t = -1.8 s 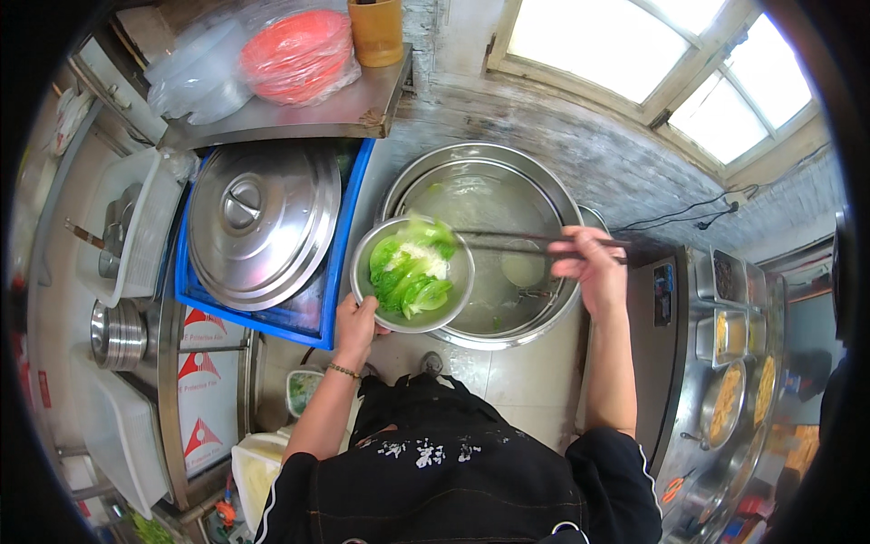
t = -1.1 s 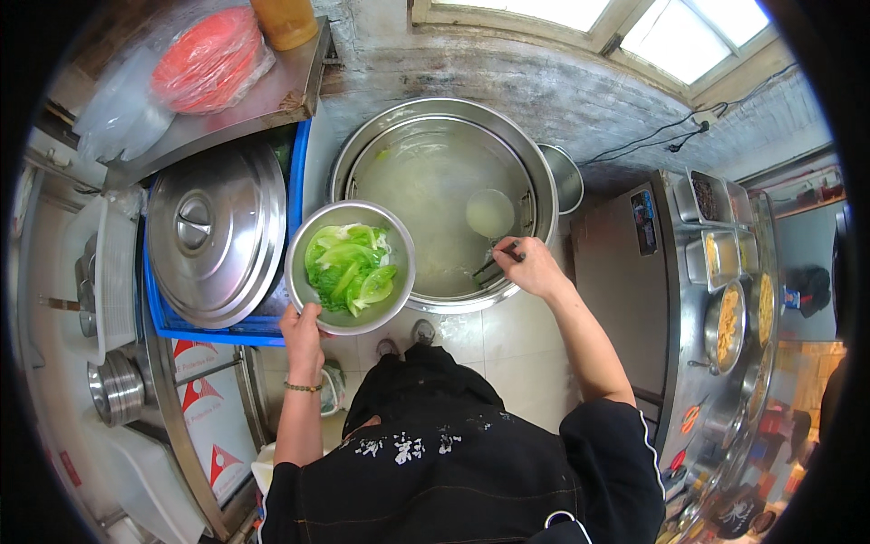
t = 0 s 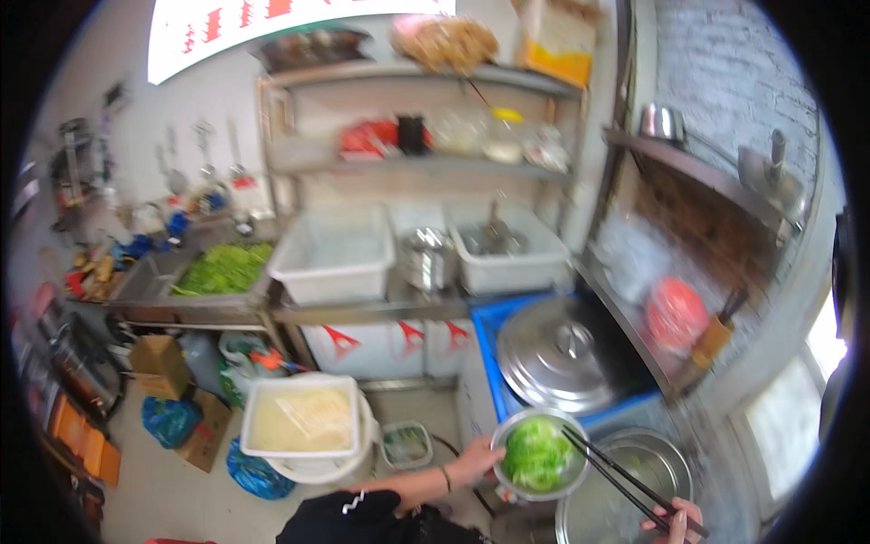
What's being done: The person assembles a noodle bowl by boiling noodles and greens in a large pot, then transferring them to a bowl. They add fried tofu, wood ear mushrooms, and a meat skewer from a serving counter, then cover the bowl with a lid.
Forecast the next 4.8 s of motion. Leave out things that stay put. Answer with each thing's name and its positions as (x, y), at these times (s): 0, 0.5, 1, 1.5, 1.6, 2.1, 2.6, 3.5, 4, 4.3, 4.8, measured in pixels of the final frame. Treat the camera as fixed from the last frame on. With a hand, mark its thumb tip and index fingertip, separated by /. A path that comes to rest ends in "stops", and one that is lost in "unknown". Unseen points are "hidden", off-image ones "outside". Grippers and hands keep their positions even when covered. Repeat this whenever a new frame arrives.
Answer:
steel bowl of lettuce and noodles: (540, 456) (400, 475) (330, 473) (335, 484) (346, 488) outside hidden hidden hidden hidden hidden
pair of long dark chopsticks: (632, 483) (378, 477) hidden (402, 482) (438, 504) hidden hidden hidden hidden hidden hidden
left hand: (504, 451)/(506, 454) (365, 480)/(370, 480) (301, 473)/(308, 471) (307, 478)/(315, 479) (316, 479)/(325, 479) outside unknown
right hand: (658, 466)/(656, 455) outside/(716, 519) unknown

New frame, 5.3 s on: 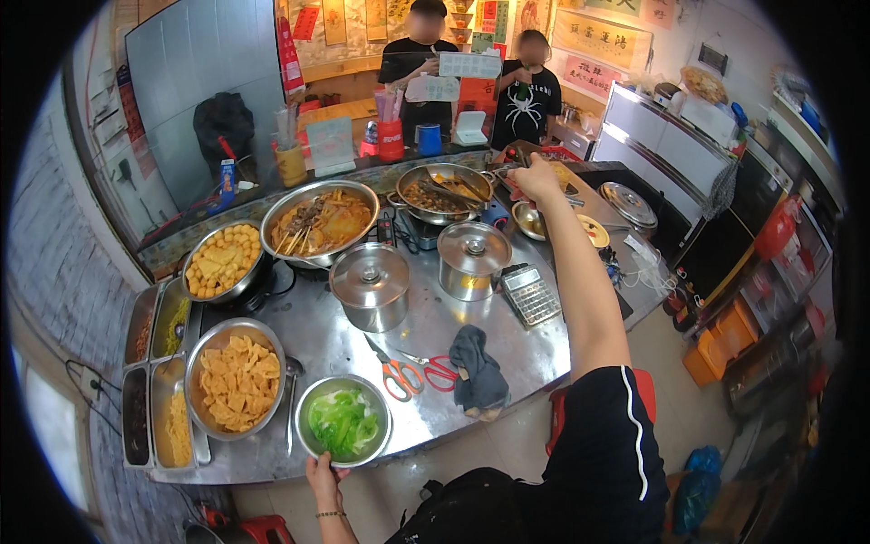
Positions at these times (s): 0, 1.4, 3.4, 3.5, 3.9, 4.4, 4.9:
pair of long dark chopsticks: (523, 159) (458, 251) outside outside hidden hidden hidden
left hand: (326, 451)/(327, 448) (369, 536)/(371, 534) unknown
right hand: (514, 171)/(526, 158) (522, 177)/(505, 179) outside outside unknown

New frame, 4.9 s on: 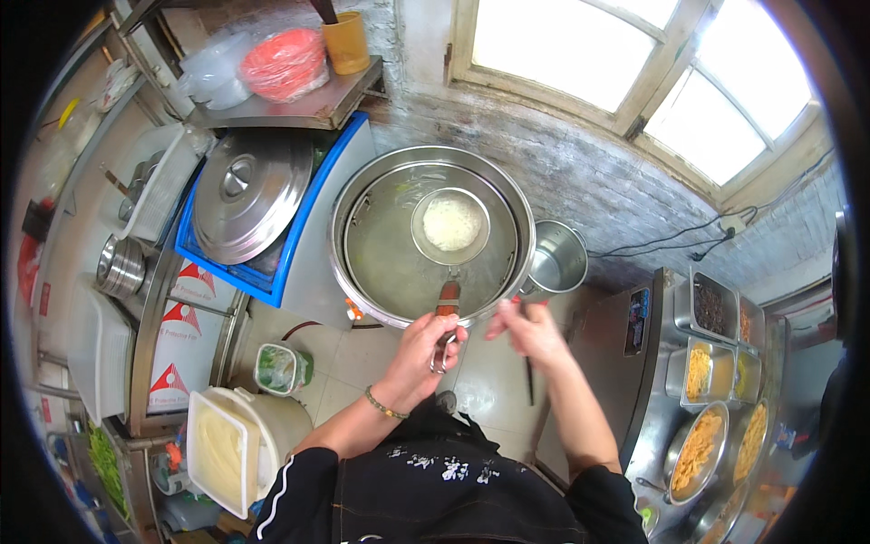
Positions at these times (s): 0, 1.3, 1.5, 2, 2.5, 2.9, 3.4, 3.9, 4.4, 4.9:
pair of long dark chopsticks: (526, 351) hidden hidden hidden (442, 374) (437, 349) (429, 316) (383, 274) (284, 253) (183, 239)
mesh noodle strainer with wooden handle: (450, 226) (377, 253) (366, 250) (365, 205) (397, 269) (423, 255) (378, 198) (306, 118) (224, 141) (132, 173)
shiny steel bowl: (109, 261) (102, 263) (103, 264) (105, 287) (262, 293) (300, 293) (313, 263) (217, 250) (175, 239) (135, 270)
portion of cooked white noodles: (450, 223) (290, 251) (279, 249) (267, 200) (320, 259) (351, 264) (266, 260) (189, 258) (161, 245) (128, 273)
left hand: (453, 314)/(460, 317) (111, 277)/(110, 293) (102, 281)/(102, 288) (97, 315)/(98, 318) (267, 317)/(274, 311) (309, 306)/(319, 301) (330, 271)/(339, 265) (256, 281)/(268, 262) (213, 271)/(222, 258) (172, 303)/(175, 292)
right hand: (505, 295)/(497, 318) (386, 289)/(393, 298) (374, 284)/(381, 294) (388, 271)/(393, 279) (432, 333)/(433, 341) (454, 337)/(459, 347) (427, 344)/(437, 326) (362, 299)/(366, 278) (273, 274)/(279, 258) (169, 215)/(177, 215)

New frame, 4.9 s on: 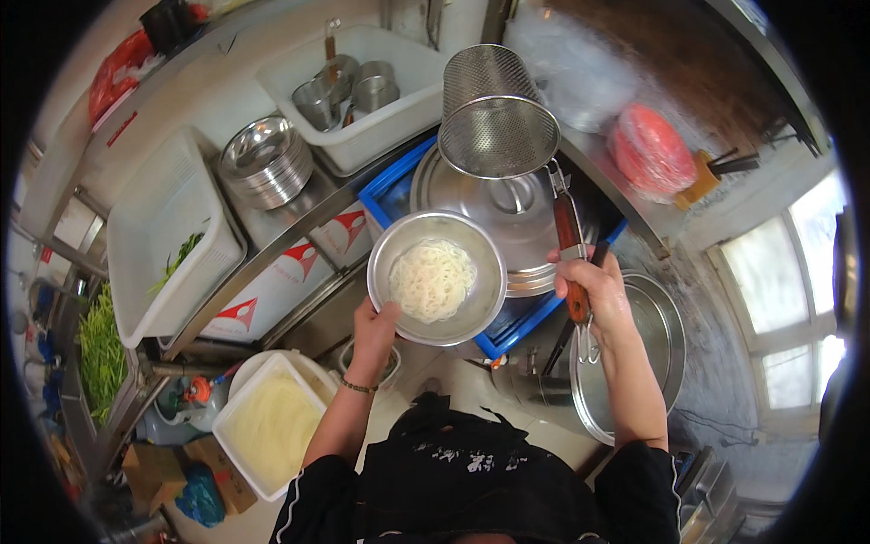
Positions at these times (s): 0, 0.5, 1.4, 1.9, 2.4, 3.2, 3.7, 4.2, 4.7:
pair of long dark chopsticks: (574, 316) (643, 419) outside outside outside outside (400, 540) (390, 543) (371, 530)
mesh noodle strainer with wooden handle: (495, 116) (641, 236) outside outside outside (399, 445) (350, 427) (324, 427) (290, 414)
shiny steel bowl: (436, 277) (572, 328) outside outside outside hidden hidden hidden hidden
portion of cooked white noodles: (432, 280) (567, 325) outside outside outside hidden hidden hidden hidden
handful of soaked rice noodles: hidden hidden hidden hidden hidden (286, 438) (258, 445) (234, 447) (208, 445)
left hand: (396, 305)/(399, 288) (473, 321)/(480, 313) outside outside (587, 525)/(583, 524) (300, 438)/(283, 430) (254, 439)/(249, 445) (224, 441)/(220, 446) (200, 441)/(197, 444)
right hand: (567, 264)/(554, 259) (643, 392)/(631, 388) outside outside outside (432, 538)/(429, 534) (391, 520)/(389, 516) (377, 519)/(374, 516) (353, 503)/(352, 501)

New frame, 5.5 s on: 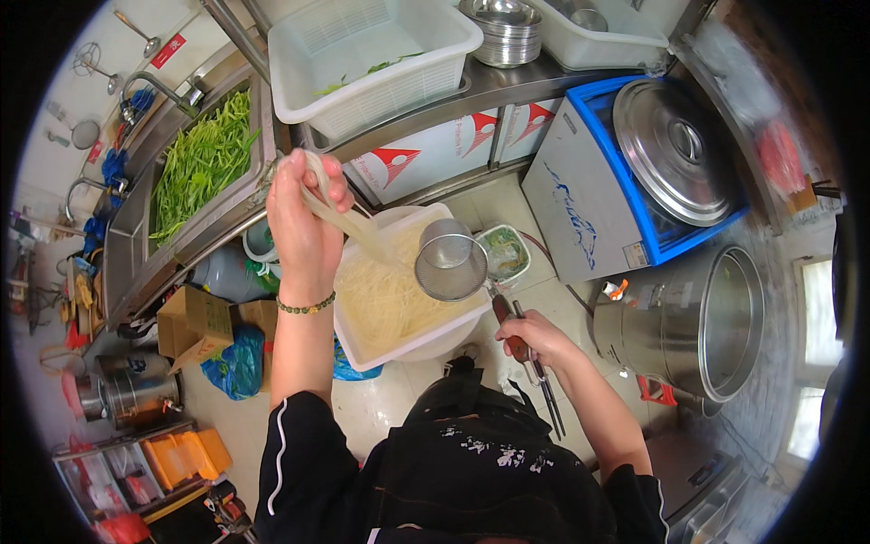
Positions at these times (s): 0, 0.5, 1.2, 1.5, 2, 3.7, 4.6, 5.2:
pair of long dark chopsticks: (538, 370) (529, 362) (528, 340) (533, 329) (550, 343) (716, 429) (710, 411) (709, 412)
mesh noodle strainer with wooden handle: (450, 261) (447, 253) (442, 219) (449, 212) (472, 235) (750, 332) (747, 346) (750, 354)
handful of soaked rice noodles: (347, 220) (433, 249) (442, 220) (450, 215) (471, 238) (750, 331) (744, 347) (750, 352)
few strands of rice noodles: hidden hidden hidden (421, 287) (295, 194) hidden (805, 339) (797, 331)
left hand: (289, 156)/(308, 180) (421, 176)/(433, 192) (440, 267)/(435, 245) (424, 281)/(431, 286) (242, 223)/(271, 234) unknown
right hand: (500, 329)/(502, 338) (489, 318)/(491, 326) (492, 286)/(486, 298) (499, 276)/(493, 287) (519, 290)/(517, 299) (738, 386)/(732, 388) (732, 377)/(727, 377) (733, 378)/(727, 379)

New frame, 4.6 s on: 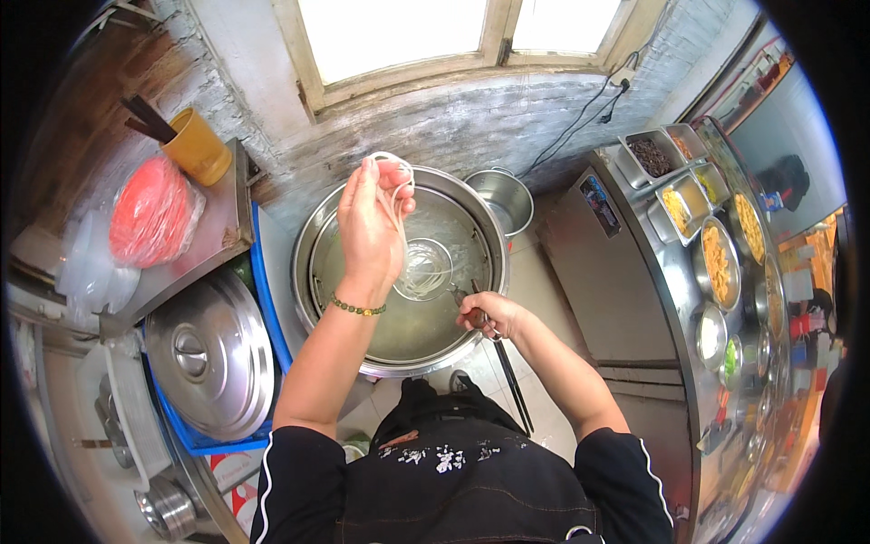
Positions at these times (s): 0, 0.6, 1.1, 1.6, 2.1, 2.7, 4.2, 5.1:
pair of long dark chopsticks: (504, 363) (505, 367) (495, 357) (500, 359) (503, 362) (498, 355) (421, 288) (313, 67)
mesh noodle strainer with wooden handle: (421, 269) (435, 257) (443, 259) (449, 249) (435, 257) (425, 260) (405, 272) (390, 290)
handful of soaked rice noodles: (421, 276) (432, 257) (439, 263) (448, 252) (434, 266) hidden (402, 273) hidden
few strands of rice noodles: (394, 204) (385, 199) (483, 198) (451, 192) (429, 211) hidden hidden hidden
left hand: (365, 161)/(392, 165) (373, 136)/(391, 139) (469, 182)/(482, 190) (455, 185)/(461, 189) (416, 186)/(427, 188) (438, 261)/(428, 254) (404, 314)/(409, 325) (381, 309)/(388, 319)
right hand: (464, 307)/(463, 318) (466, 303)/(465, 316) (459, 296)/(469, 304) (470, 299)/(474, 307) (468, 303)/(466, 315) (455, 299)/(454, 313) (425, 274)/(429, 277) (358, 42)/(363, 53)

